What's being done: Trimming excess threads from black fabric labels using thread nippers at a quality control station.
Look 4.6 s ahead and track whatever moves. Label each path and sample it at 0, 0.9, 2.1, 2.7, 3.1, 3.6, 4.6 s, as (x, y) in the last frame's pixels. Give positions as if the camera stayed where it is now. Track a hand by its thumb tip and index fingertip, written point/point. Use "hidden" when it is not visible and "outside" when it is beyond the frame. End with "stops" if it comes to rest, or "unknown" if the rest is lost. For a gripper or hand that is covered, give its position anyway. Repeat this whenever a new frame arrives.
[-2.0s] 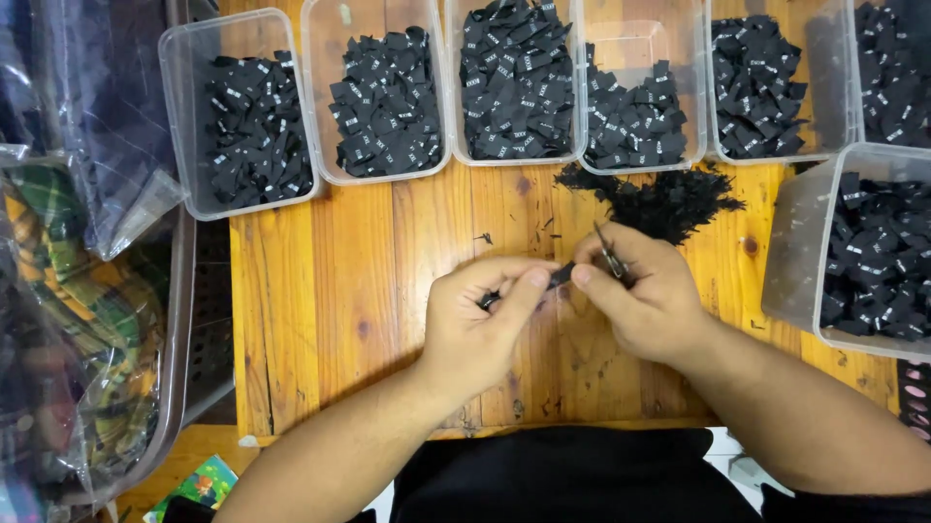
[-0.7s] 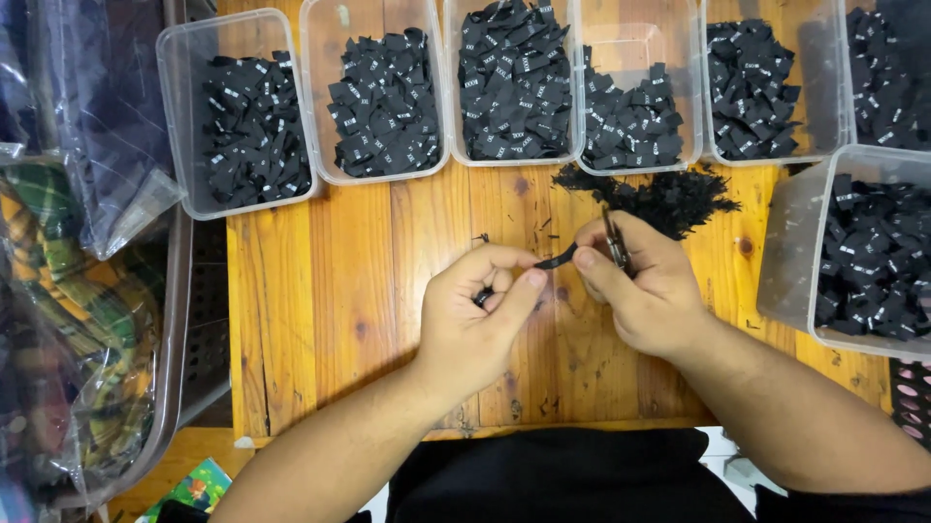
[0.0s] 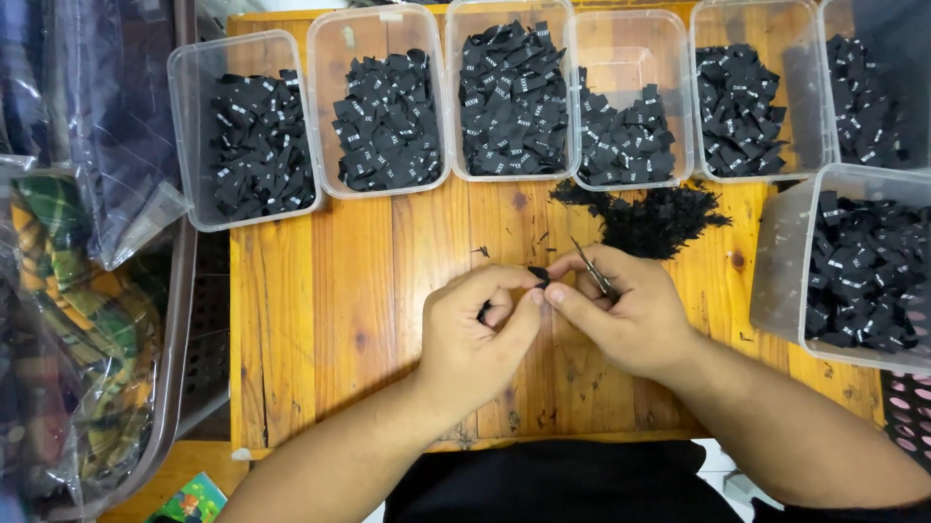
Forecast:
metal thread nippers: (599, 278) (606, 263) (604, 267) (607, 259) (607, 268) stops
black fabric label: (540, 275) (542, 286) (549, 290) stops
right hand: (555, 287)/(550, 276) (566, 277)/(553, 271) (558, 287)/(560, 282) (571, 274)/(558, 272) (567, 275)/(554, 272) (557, 291)/(557, 287) (560, 289)/(561, 289)

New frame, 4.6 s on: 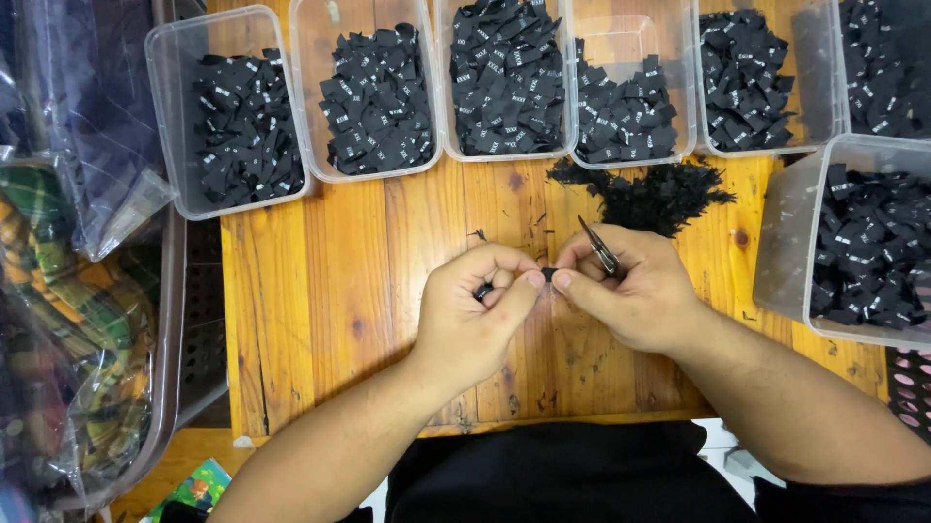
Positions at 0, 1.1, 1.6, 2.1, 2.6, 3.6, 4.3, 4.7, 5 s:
metal thread nippers: (604, 253) (603, 256) (607, 260) (608, 259) (610, 261) (602, 258) (595, 262) (598, 263) (605, 272)

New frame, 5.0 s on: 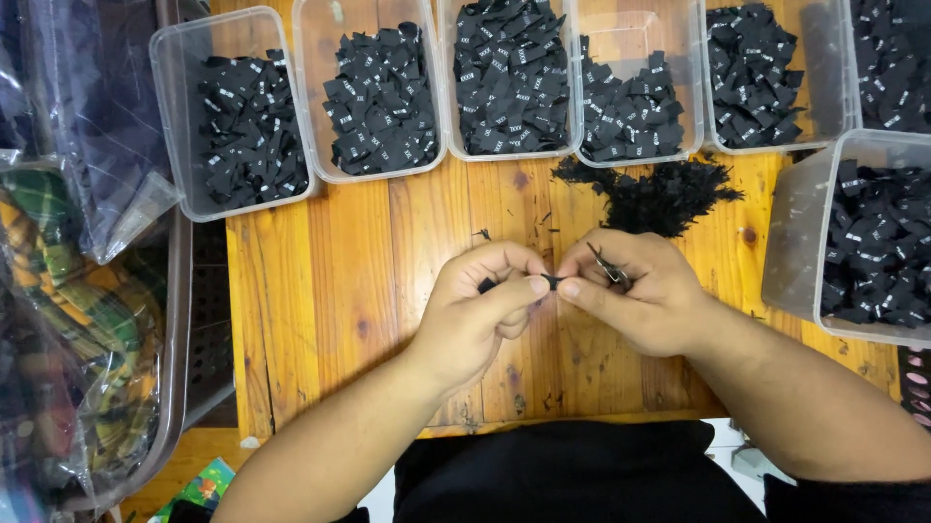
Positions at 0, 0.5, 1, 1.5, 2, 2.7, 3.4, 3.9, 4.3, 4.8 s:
metal thread nippers: (611, 272) (623, 285) (633, 301) (634, 301) (629, 292) (637, 307) (638, 316) (639, 312) stops
black fabric label: (553, 282) (559, 298) (565, 313) (566, 315) (561, 308) (563, 319) (563, 326) (565, 321) stops
small bunch of black fabric labels: (486, 285) (491, 293) (499, 301) (500, 305) stops
left hand: (544, 283)/(547, 273) (550, 298)/(560, 287) (556, 312)/(565, 300) (556, 313)/(568, 304) (554, 305)/(565, 301) (554, 313)/(569, 304) (555, 320)/(570, 314) (556, 315)/(571, 309) stops
right hand: (565, 276)/(559, 281) (571, 293)/(567, 293) (571, 306)/(565, 306) (572, 308)/(565, 309) (573, 303)/(567, 301) (575, 316)/(566, 312) (575, 322)/(566, 320) (576, 316)/(564, 314) stops

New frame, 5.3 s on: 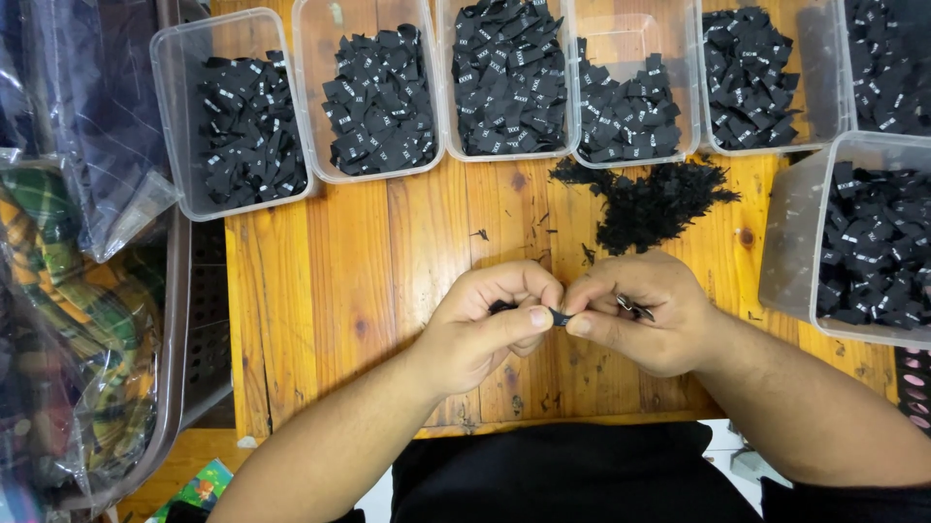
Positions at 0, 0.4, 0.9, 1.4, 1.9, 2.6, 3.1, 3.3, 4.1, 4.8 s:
metal thread nippers: (631, 307) (630, 303) (627, 299) (622, 292) (620, 290) (614, 289) (612, 288) stops
black fabric label: (560, 318) (559, 314) (559, 311) (558, 303) (557, 301) stops
left hand: (551, 312)/(564, 306) (550, 312)/(565, 306) (549, 307)/(564, 301) (548, 301)/(561, 293) (548, 298)/(558, 290) stops
right hand: (569, 316)/(561, 311) (572, 311)/(561, 307) (570, 308)/(562, 303) (570, 303)/(560, 298) (568, 298)/(565, 296) (566, 296)/(562, 294) stops

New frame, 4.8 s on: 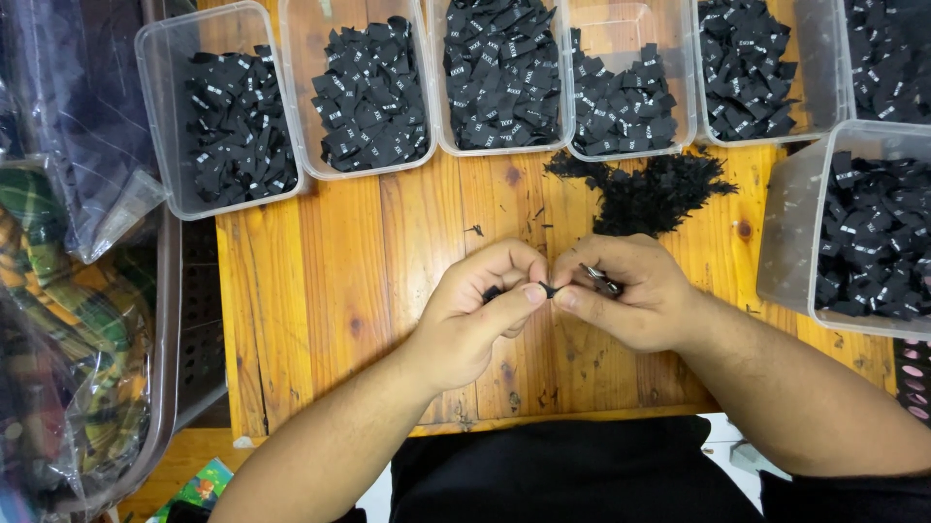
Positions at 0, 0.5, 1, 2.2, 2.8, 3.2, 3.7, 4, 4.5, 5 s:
metal thread nippers: (601, 280) (601, 280) (600, 279) (601, 278) (602, 278) (607, 280) (609, 279) (609, 273) (608, 271) (609, 264)

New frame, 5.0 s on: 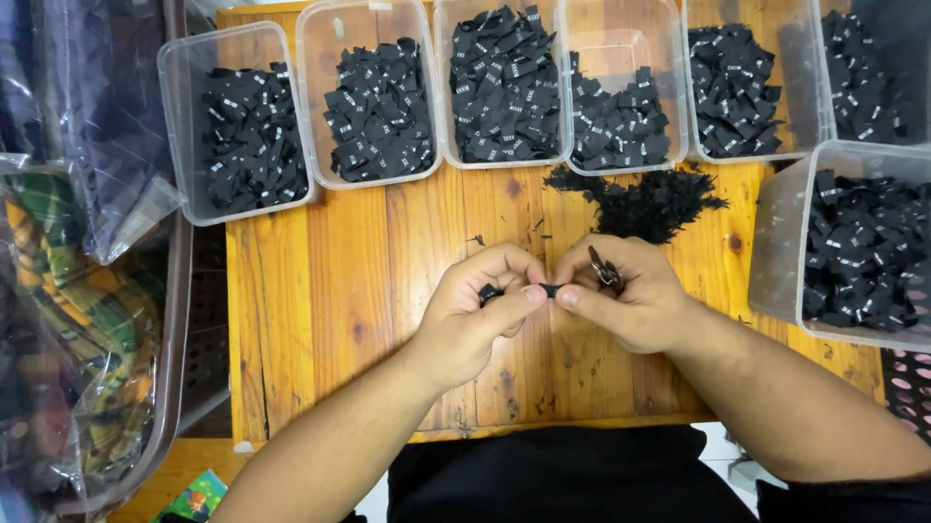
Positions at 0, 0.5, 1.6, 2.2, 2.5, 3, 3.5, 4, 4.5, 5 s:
metal thread nippers: (605, 272) (612, 266) (618, 246) (616, 246) (615, 250) (609, 247) (606, 267) (581, 274) (608, 228) (598, 244)
black fabric label: (550, 291) (549, 282) (552, 267) (548, 266) (549, 266) (527, 247) hidden hidden hidden hidden
small bunch of black fabric labels: (489, 293) (482, 287) (475, 285) (473, 282) (472, 283) (454, 272) (474, 272) (521, 307) hidden hidden
black fabric label: hidden hidden hidden hidden hidden hidden hidden hidden (547, 265) (517, 236)
left hand: (544, 290)/(548, 280) (548, 286)/(544, 273) (526, 271)/(539, 262) (533, 269)/(535, 259) (535, 270)/(536, 260) (517, 249)/(514, 239) (446, 208)/(516, 190) (489, 238)/(559, 235) (519, 258)/(540, 269) (519, 249)/(535, 234)
right hand: (556, 291)/(555, 288) (560, 287)/(554, 282) (570, 266)/(566, 257) (570, 265)/(560, 257) (564, 266)/(560, 257) (564, 261)/(553, 247) (556, 282)/(547, 263) (540, 291)/(539, 282) (564, 256)/(561, 252) (547, 271)/(546, 250)

